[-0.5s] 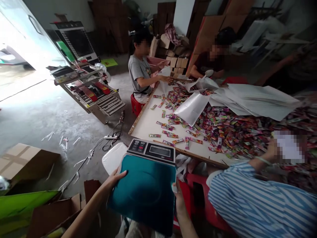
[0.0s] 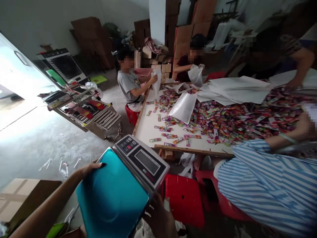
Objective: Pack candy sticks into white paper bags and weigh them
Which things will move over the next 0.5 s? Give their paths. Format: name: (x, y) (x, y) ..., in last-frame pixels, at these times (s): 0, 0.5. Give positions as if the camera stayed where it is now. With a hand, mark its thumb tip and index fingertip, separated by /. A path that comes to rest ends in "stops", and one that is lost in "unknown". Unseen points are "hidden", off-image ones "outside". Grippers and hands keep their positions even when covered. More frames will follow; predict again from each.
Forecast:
digital scale with teal pan: (124, 185) (124, 207)
left hand: (104, 162)/(112, 159) (99, 180)/(111, 165)
right hand: (154, 199)/(147, 193) (172, 193)/(166, 196)

